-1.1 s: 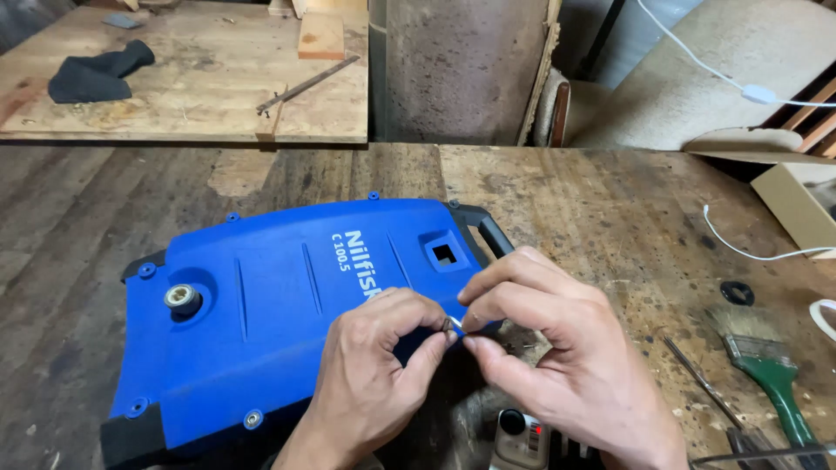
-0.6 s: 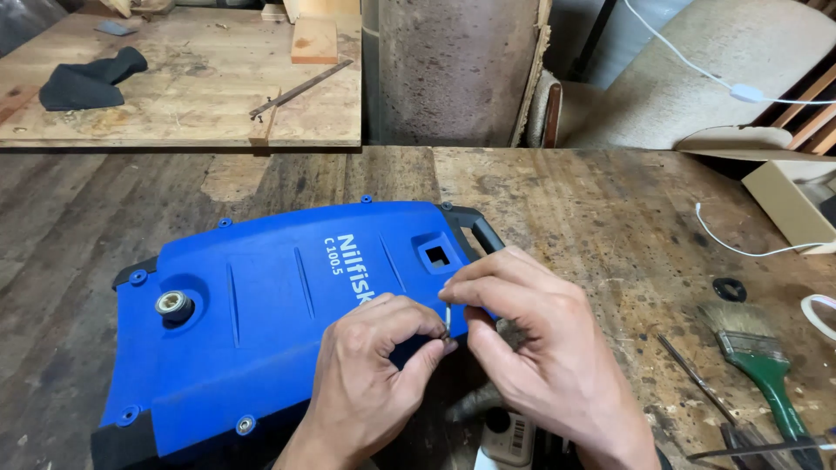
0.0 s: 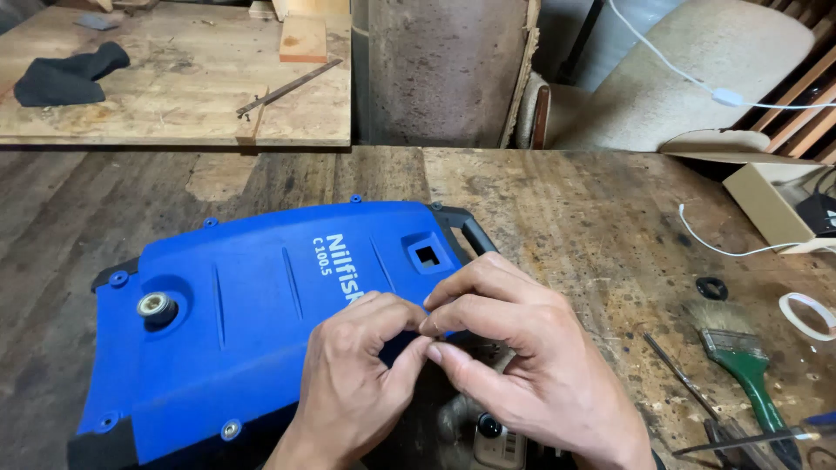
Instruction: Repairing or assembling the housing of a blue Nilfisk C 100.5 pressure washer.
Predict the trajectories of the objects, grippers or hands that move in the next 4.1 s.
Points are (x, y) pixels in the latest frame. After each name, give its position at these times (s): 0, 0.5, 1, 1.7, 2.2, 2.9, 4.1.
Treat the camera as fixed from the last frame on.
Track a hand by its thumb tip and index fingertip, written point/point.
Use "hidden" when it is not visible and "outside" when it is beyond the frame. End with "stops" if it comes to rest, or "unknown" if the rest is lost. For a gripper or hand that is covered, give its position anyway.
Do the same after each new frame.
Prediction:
small metal hex key: (433, 315) (430, 312) (432, 312) (435, 311) (425, 313) (424, 345) (466, 300)
left hand: (424, 341)/(421, 326) (416, 348)/(422, 332) (425, 350)/(425, 330) (430, 347)/(429, 335) (431, 342)/(415, 336) (419, 353)/(423, 334) (422, 371)/(432, 335)
right hand: (438, 353)/(434, 332) (462, 319)/(465, 298) (430, 356)/(430, 330) (464, 322)/(465, 303) (435, 337)/(441, 309) (432, 361)/(445, 339) (490, 298)/(483, 282)

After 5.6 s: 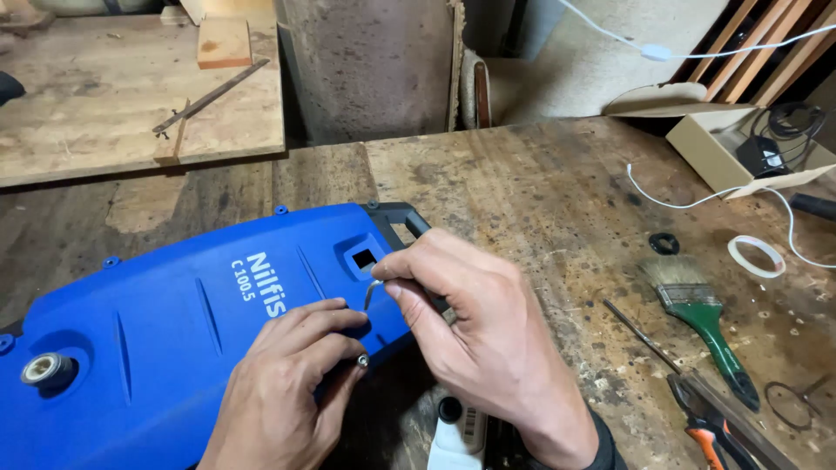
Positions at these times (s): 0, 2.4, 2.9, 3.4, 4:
small metal hex key: (370, 292) hidden hidden (421, 382) (433, 258)
small metal screw: (362, 362) hidden hidden hidden outside
right hand: (393, 291)/(386, 273) outside unknown

